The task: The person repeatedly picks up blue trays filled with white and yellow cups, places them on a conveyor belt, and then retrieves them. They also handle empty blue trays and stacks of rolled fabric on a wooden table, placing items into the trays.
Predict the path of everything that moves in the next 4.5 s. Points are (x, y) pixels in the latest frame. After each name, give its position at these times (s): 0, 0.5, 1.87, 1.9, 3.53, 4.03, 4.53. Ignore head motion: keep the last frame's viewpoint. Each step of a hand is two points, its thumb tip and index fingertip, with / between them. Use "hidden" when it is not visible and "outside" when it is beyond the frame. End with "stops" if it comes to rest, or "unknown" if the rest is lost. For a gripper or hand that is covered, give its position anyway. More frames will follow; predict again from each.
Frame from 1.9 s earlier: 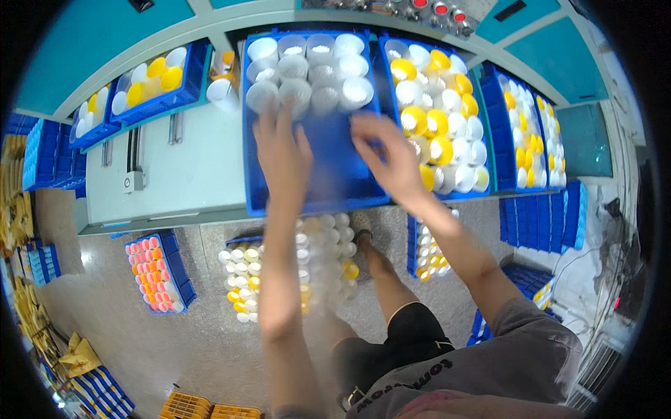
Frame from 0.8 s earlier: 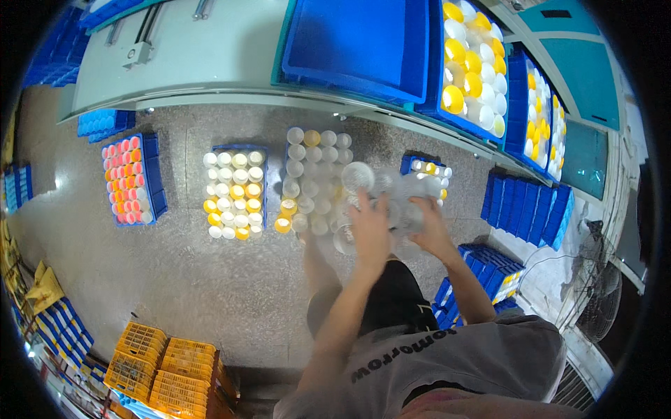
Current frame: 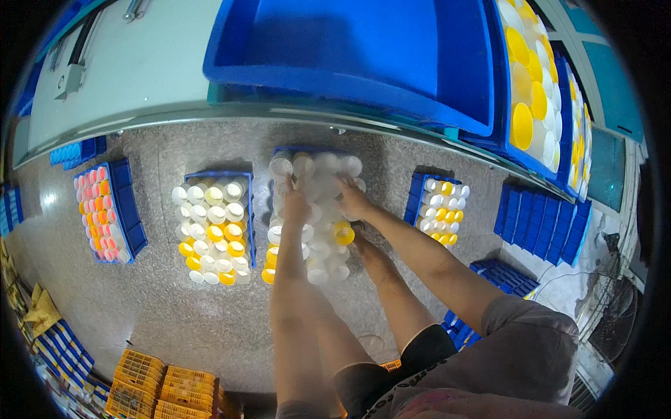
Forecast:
bunch of white cups: (317, 183) (353, 179) hidden hidden hidden hidden hidden
empty blue tray: (351, 54) (351, 54) (351, 54) (351, 54) outside outside outside
blue tray of filled white and yellow cups: (529, 84) (522, 69) (318, 237) (317, 231) hidden hidden hidden
left hand: (309, 202)/(304, 169) (542, 150)/(504, 144) (293, 306)/(284, 301) (291, 297)/(284, 294) unknown
right hand: (338, 204)/(333, 174) (431, 247)/(428, 234) (380, 208)/(389, 204) (374, 200)/(385, 198) outside outside outside

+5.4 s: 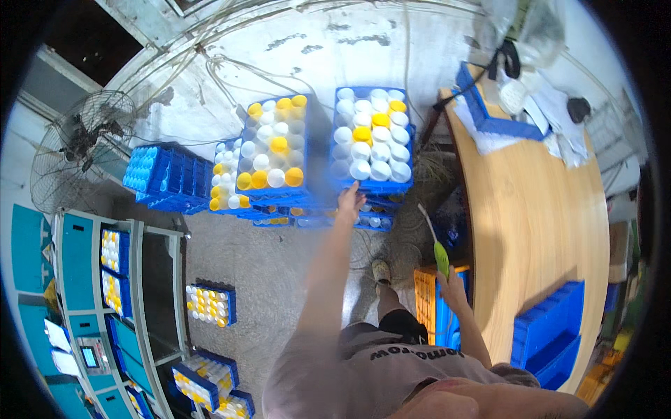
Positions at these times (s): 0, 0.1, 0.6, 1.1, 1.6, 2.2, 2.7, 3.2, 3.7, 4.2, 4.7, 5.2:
green air blow gun: (440, 257) (439, 259) (461, 209) (334, 356) (308, 324) (288, 323) (296, 351) (280, 381) (283, 392) (249, 349) (214, 313) (220, 326)
blue tray of mostly white cups: (371, 138) (371, 135) (329, 230) (265, 398) (271, 411) (283, 409) (285, 416) outside outside (223, 403) (196, 386) (192, 382)
left hand: (356, 185)/(357, 188) (358, 172)/(358, 177) (321, 280)/(320, 276) (300, 380)/(290, 389) (309, 402)/(307, 404) (314, 402)/(309, 404) (313, 402)/(302, 412) (286, 406)/(280, 416) (267, 413)/outside (264, 408)/(268, 411) (242, 405)/(245, 405) (233, 403)/(237, 403)
right hand: (440, 273)/(445, 271) (438, 271)/(445, 266) (449, 218)/(442, 220) (328, 381)/(330, 361) (303, 355)/(314, 337) (288, 348)/(308, 332) (297, 374)/(306, 354) (278, 406)/(281, 388) (272, 417)/(272, 402) (240, 373)/(245, 360) (206, 330)/(215, 318) (209, 344)/(218, 332)

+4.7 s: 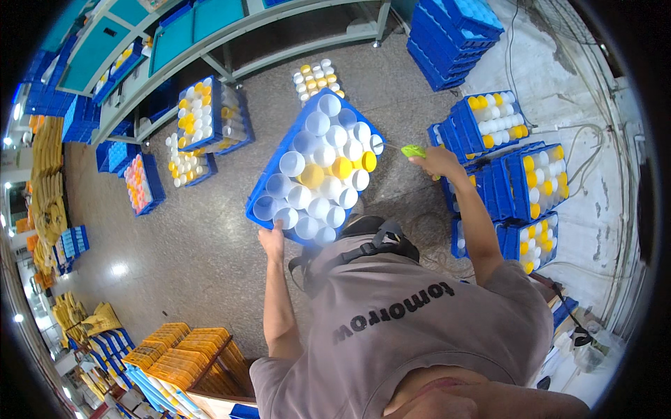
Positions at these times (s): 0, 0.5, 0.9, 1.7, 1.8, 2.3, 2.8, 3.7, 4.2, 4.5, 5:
green air blow gun: (413, 152) (399, 162) (376, 187) (342, 171) (348, 172) (375, 82) (347, 69) (360, 131) (418, 251) (426, 289) (484, 295)
blue tray of mostly white cups: (317, 168) (311, 158) (301, 157) (295, 157) (295, 154) (285, 131) (232, 77) (211, 7) stops
left hand: (279, 220)/(276, 219) (274, 207)/(272, 208) (273, 198)/(263, 203) (272, 188)/(254, 197) (269, 189)/(254, 196) (252, 182)/(251, 180) (213, 120)/(213, 121) (280, 138)/(276, 134) (328, 135)/(324, 135) (423, 145)/(422, 152) (525, 185)/(519, 181)
right hand: (411, 159)/(431, 169) (397, 170)/(419, 179) (376, 196)/(400, 196) (347, 184)/(366, 173) (354, 183)/(373, 171) (378, 95)/(397, 94) (338, 76)/(355, 89) (352, 140)/(372, 138) (404, 244)/(414, 247) (417, 278)/(423, 282) (476, 288)/(483, 291)

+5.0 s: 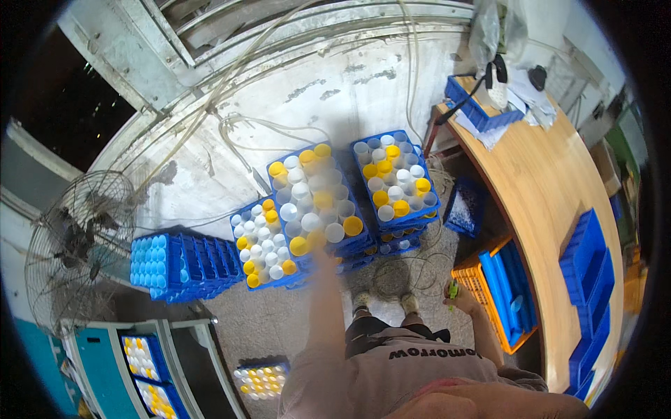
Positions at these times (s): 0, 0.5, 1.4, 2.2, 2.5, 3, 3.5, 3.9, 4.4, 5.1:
green air blow gun: (453, 290) (430, 237) (407, 389) (392, 338) (397, 344) (414, 352) (420, 381) (422, 406) (441, 386) (423, 382)
blue tray of white and yellow cups: (315, 201) (337, 298) (383, 398) (398, 385) (403, 381) (407, 382) (405, 390) (404, 395) (396, 397) (393, 406)
left hand: (325, 234)/(323, 233) (353, 355)/(344, 351) (402, 414)/(397, 416) (415, 410)/(417, 410) (421, 407)/(419, 408) (422, 406)/(420, 406) (420, 405)/(411, 414) (416, 407)/(408, 418) (411, 410)/(410, 413) (422, 414)/(422, 415)
right hand: (444, 303)/(448, 294) (435, 245)/(431, 240) (416, 392)/(417, 379) (400, 340)/(403, 324) (405, 348)/(404, 331) (422, 355)/(420, 339) (430, 381)/(427, 366) (433, 404)/(425, 393) (448, 386)/(444, 375) (432, 381)/(430, 368)

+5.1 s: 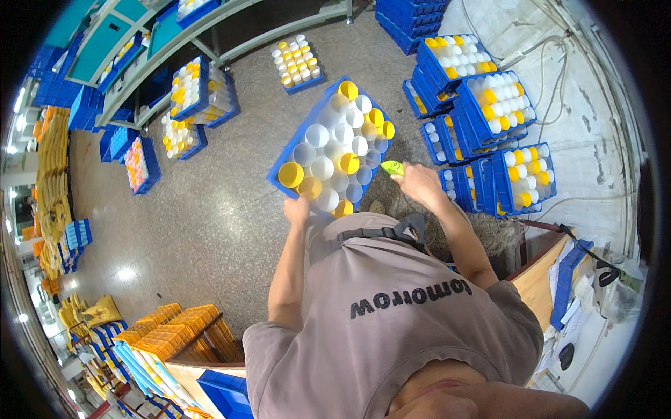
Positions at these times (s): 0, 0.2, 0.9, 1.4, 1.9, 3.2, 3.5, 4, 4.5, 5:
green air blow gun: (392, 168) (403, 154) (435, 140) (431, 161) (414, 171) (377, 181) (426, 171) (464, 150) (540, 309) hidden
blue tray of white and yellow cups: (333, 149) (335, 149) (344, 146) (343, 147) (337, 147) (337, 155) (344, 155) (353, 149) (312, 138) (253, 116)
left hand: (306, 191)/(299, 194) (303, 195)/(300, 195) (302, 195)/(300, 190) (302, 195)/(300, 188) (304, 192)/(302, 192) (315, 183)/(307, 193) (309, 190)/(309, 193) (311, 190)/(311, 186) (286, 190)/(282, 184) (236, 160)/(235, 159)
right hand: (395, 176)/(407, 175) (405, 163)/(417, 163) (435, 149)/(446, 152) (432, 169)/(444, 172) (416, 180)/(427, 180) (384, 194)/(394, 183) (429, 182)/(441, 174) (466, 160)/(477, 160) (531, 306)/(531, 309) (329, 113)/(341, 98)

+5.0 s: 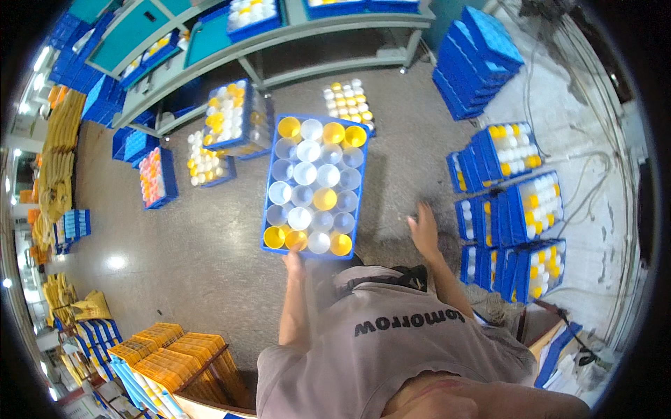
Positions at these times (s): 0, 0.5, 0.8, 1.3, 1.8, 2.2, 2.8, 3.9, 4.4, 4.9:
blue tray of white and yellow cups: (315, 186) (270, 127) (224, 98) (208, 66) (208, 35) (204, 26) stops
left hand: (298, 244)/(295, 238) (251, 175)/(248, 172) (215, 120)/(215, 119) (187, 75)/(194, 79) (194, 37)/(179, 41) outside (244, 3)/(241, 2) unknown
right hand: (409, 219)/(422, 204) (282, 85)/(279, 63) (312, 43)/(319, 32) (295, 33)/(305, 26) (288, 28)/(302, 25) (302, 48)/(316, 46) (313, 72)/(324, 74) (382, 104)/(388, 108) outside outside

